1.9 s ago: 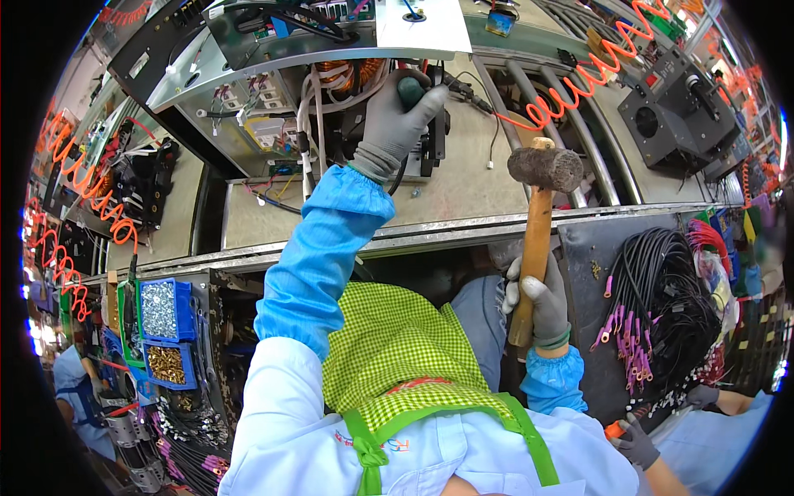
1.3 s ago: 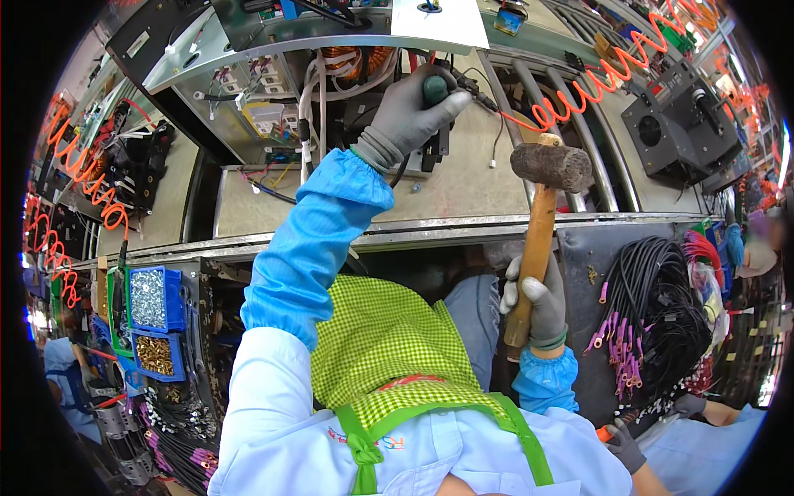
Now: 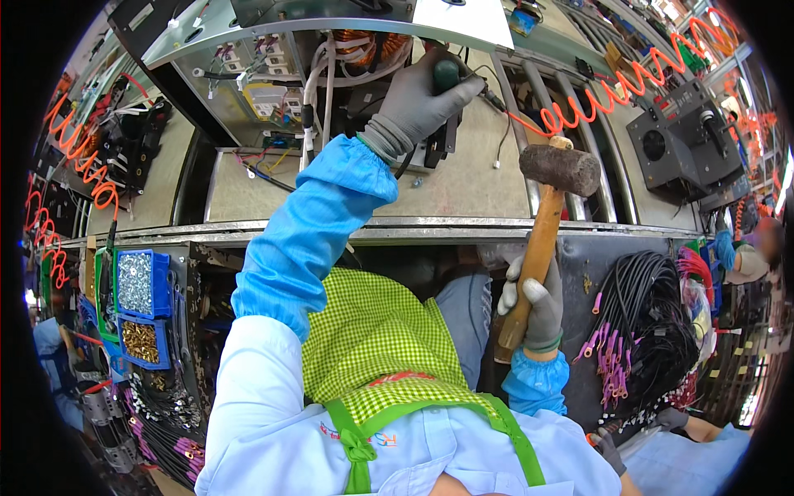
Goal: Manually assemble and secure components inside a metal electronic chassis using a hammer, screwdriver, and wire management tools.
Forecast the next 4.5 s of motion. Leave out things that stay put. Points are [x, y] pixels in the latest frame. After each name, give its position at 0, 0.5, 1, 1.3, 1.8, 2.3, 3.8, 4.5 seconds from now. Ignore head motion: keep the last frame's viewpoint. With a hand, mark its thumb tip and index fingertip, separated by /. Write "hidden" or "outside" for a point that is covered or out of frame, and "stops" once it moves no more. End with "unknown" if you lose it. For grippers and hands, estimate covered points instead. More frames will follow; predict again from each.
wooden-handled hammer: [547, 219] [551, 190] [599, 139] [547, 128] [596, 138] [599, 163] [644, 224] [620, 320]
green-handled screwdriver: [445, 74] [449, 71] [474, 87] [468, 83] [463, 108] [461, 84] [466, 95] [400, 289]
left hand: [482, 89]/[458, 71] [482, 89]/[458, 72] [498, 109]/[479, 88] [497, 105]/[481, 88] [490, 121]/[476, 105] [490, 98]/[473, 84] [495, 113]/[483, 91] [416, 301]/[413, 284]
right hand: [533, 282]/[528, 246] [531, 256]/[530, 214] [578, 225]/[578, 163] [564, 201]/[562, 161] [584, 212]/[578, 189] [580, 241]/[569, 213] [596, 276]/[593, 248] [598, 326]/[593, 322]

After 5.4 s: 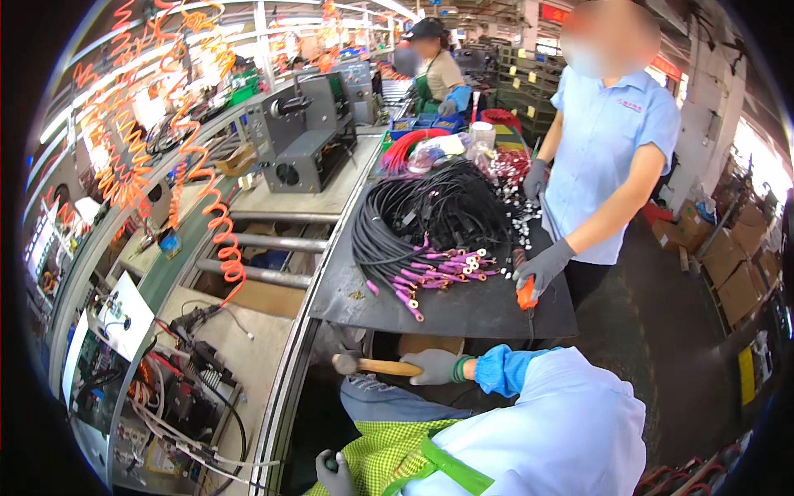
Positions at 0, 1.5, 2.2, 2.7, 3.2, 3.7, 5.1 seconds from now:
green-handled screwdriver: [331, 463] outside hidden hidden hidden hidden hidden
white cables with black sleeves: [192, 449] [192, 449] [192, 449] [192, 449] [208, 459] [208, 479] [202, 461]
left hand: [341, 455]/[329, 453] outside outside outside [235, 460]/[236, 449] [221, 479]/[231, 479] unknown
right hand: [412, 383]/[402, 363] [422, 367]/[414, 357] [439, 372]/[444, 372] [353, 365]/[348, 357] [273, 422]/[256, 415] [265, 417]/[246, 413] [244, 383]/[230, 375]

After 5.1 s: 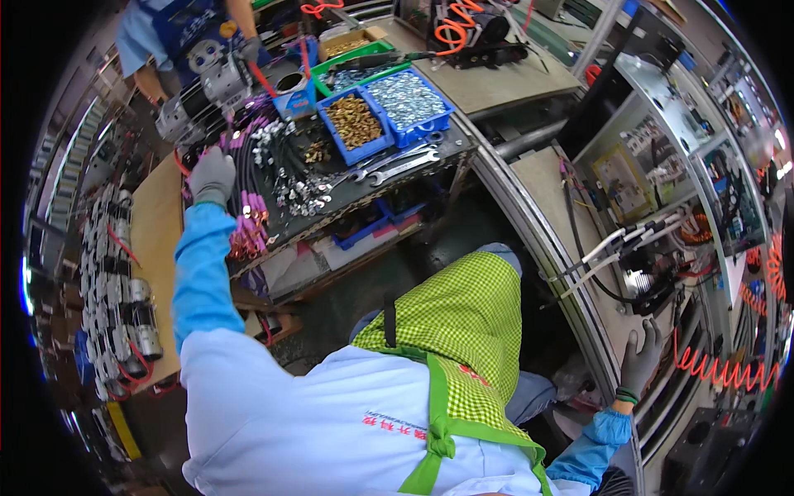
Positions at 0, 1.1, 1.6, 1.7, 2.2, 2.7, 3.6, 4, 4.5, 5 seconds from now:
black cable with purple ends: hidden [672, 409] [663, 290] [663, 279] [662, 289] [663, 288] [670, 282] [682, 293] [667, 284] [674, 319]
left hand: [228, 156]/[219, 158] [612, 324]/[619, 307] [614, 293]/[622, 280] [622, 283]/[631, 268] [632, 267]/[633, 271] [630, 284]/[642, 280] [623, 285]/[626, 286] [620, 288]/[628, 280] [625, 268]/[629, 277] [616, 283]/[628, 279]
right hand: [636, 332]/[647, 322] [669, 360]/[668, 356] [645, 295]/[645, 291] [649, 284]/[649, 280] [650, 291]/[653, 293] [650, 290]/[654, 291] [656, 286]/[659, 286] stops

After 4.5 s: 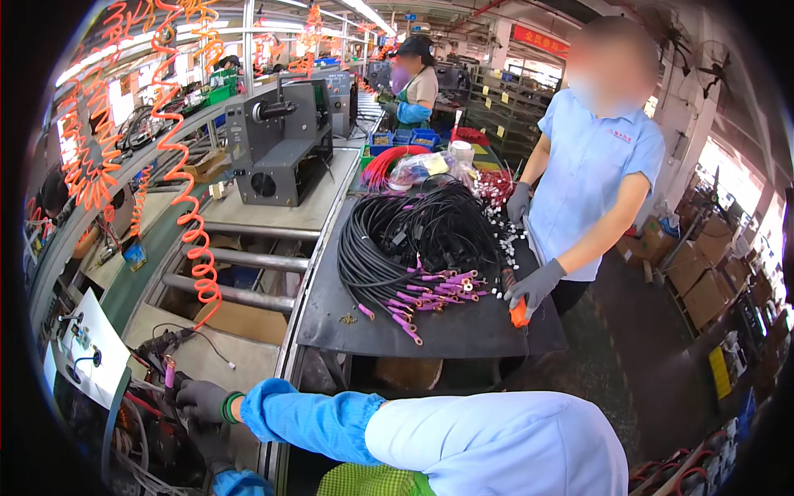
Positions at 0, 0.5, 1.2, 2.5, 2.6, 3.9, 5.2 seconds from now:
black cable with purple ends: [171, 399] [183, 368] [164, 376] [157, 380] [157, 377] [156, 370] hidden
left hand: [194, 421]/[195, 406] [213, 433]/[199, 421] [207, 417]/[212, 417] [212, 420]/[202, 408] [212, 419]/[203, 408] [207, 422]/[201, 414] unknown
right hand: [187, 413]/[179, 401] [183, 410]/[181, 401] [186, 414]/[184, 408] [179, 409]/[186, 402] [179, 407]/[186, 401] [178, 409]/[184, 400] [182, 394]/[176, 382]

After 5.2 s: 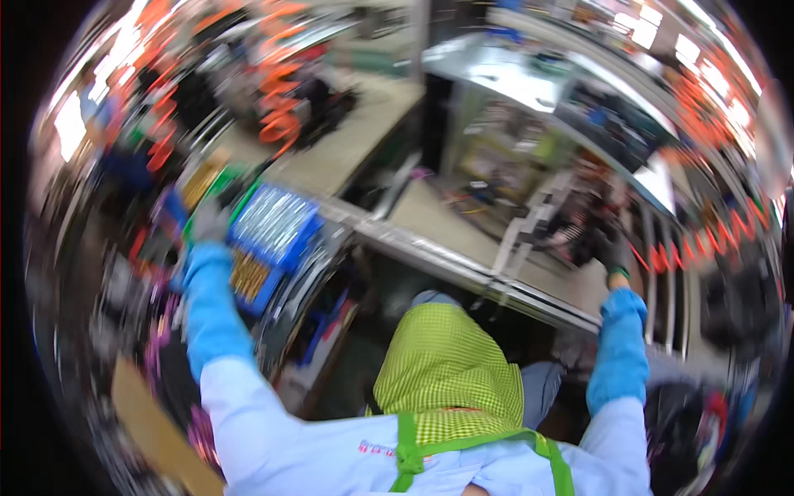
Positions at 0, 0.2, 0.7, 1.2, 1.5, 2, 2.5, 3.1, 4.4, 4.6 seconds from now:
pneumatic wrench with orange coiled hose: [227, 198] [230, 184] [270, 188] [364, 201] [494, 310] [506, 337] [502, 286] [496, 291] stops
left hand: [222, 211]/[212, 197] [239, 185]/[237, 172] [299, 117]/[296, 96] [386, 211]/[391, 194] [497, 335]/[496, 299] [442, 353]/[456, 342] [517, 271]/[529, 278] [514, 277]/[520, 286] stops
right hand: [592, 229]/[595, 223] [589, 245]/[597, 240] [590, 285]/[595, 278] [479, 314]/[484, 273] [489, 349]/[516, 273] [521, 350]/[514, 324] [542, 339]/[553, 305] [529, 341]/[541, 314] [538, 319]/[554, 297] [539, 319]/[553, 298]

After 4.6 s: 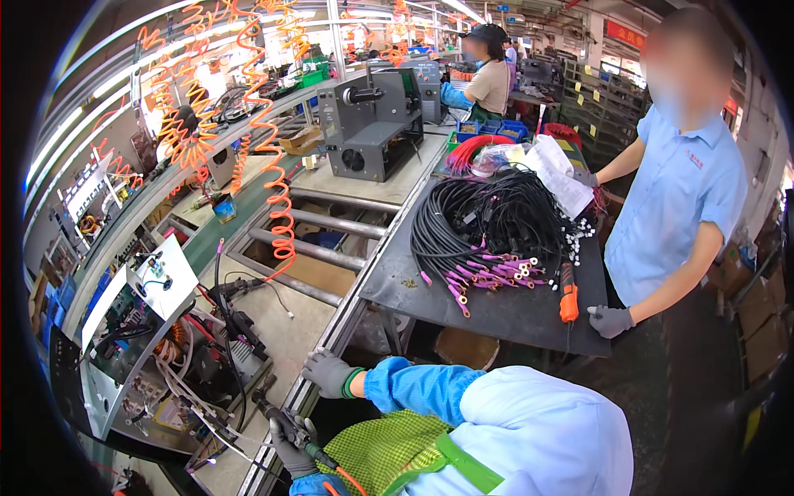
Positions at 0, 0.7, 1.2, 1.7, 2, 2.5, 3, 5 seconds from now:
pneumatic wrench with orange coiled hose: [292, 429] [293, 431] [293, 425] [293, 430] [290, 426] [284, 430] [298, 432] [290, 412]
left hand: [269, 421]/[281, 414] [271, 425]/[284, 416] [278, 421]/[292, 412] [271, 423]/[285, 414] [266, 419]/[278, 410] [264, 428]/[278, 414] [277, 420]/[287, 410] [277, 399]/[287, 397]
right hand: [324, 390]/[306, 372] [319, 392]/[307, 375] [319, 388]/[310, 371] [318, 391]/[309, 374] [317, 388]/[307, 372] [318, 393]/[306, 379] [278, 334]/[281, 329] [231, 349]/[237, 337]

